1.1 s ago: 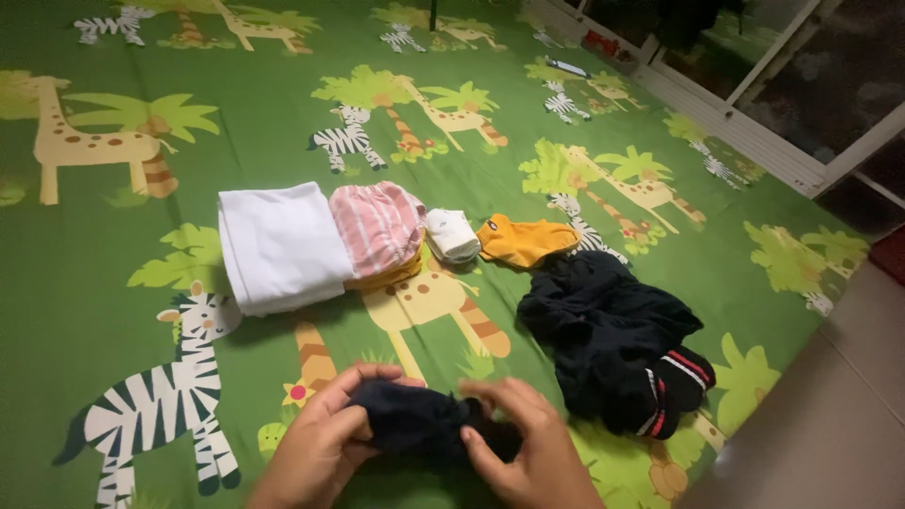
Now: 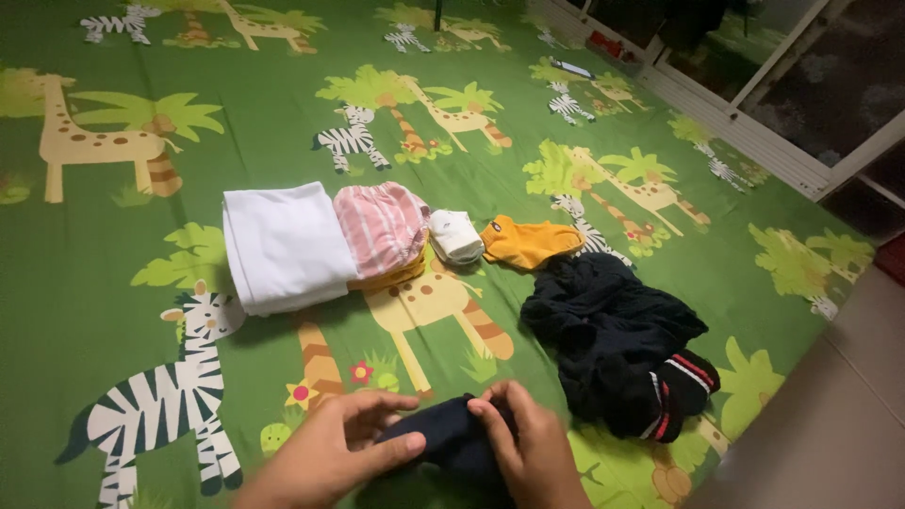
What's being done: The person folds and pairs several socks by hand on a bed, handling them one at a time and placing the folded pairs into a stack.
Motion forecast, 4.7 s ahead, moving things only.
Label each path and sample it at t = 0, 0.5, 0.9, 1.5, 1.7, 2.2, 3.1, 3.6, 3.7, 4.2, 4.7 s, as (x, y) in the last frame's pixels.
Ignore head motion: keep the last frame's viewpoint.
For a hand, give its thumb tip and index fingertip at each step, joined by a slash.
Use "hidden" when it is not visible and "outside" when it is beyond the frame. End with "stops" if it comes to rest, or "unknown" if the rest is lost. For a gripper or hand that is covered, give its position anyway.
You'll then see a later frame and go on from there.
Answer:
navy socks with white stripes: (445, 438) (415, 443) (411, 439) (443, 445) (453, 456) (469, 468) (469, 469) (447, 419) (452, 423) (452, 431) (480, 262)
left hand: (410, 447)/(414, 411) (379, 410)/(379, 417) (377, 416)/(368, 404) (437, 475)/(445, 424) (427, 454)/(447, 405) outside/(434, 461) (439, 501)/(446, 437) (430, 458)/(437, 422) (432, 475)/(441, 442) (433, 495)/(451, 449) (416, 426)/(442, 415)
right hand: (478, 405)/(487, 406) (457, 424)/(472, 394) (412, 491)/(434, 444) (473, 466)/(471, 436) (471, 466)/(472, 438) (504, 468)/(502, 439) (497, 487)/(500, 447) (441, 493)/(437, 472) (449, 502)/(439, 490) (464, 464)/(489, 407) (499, 268)/(511, 252)

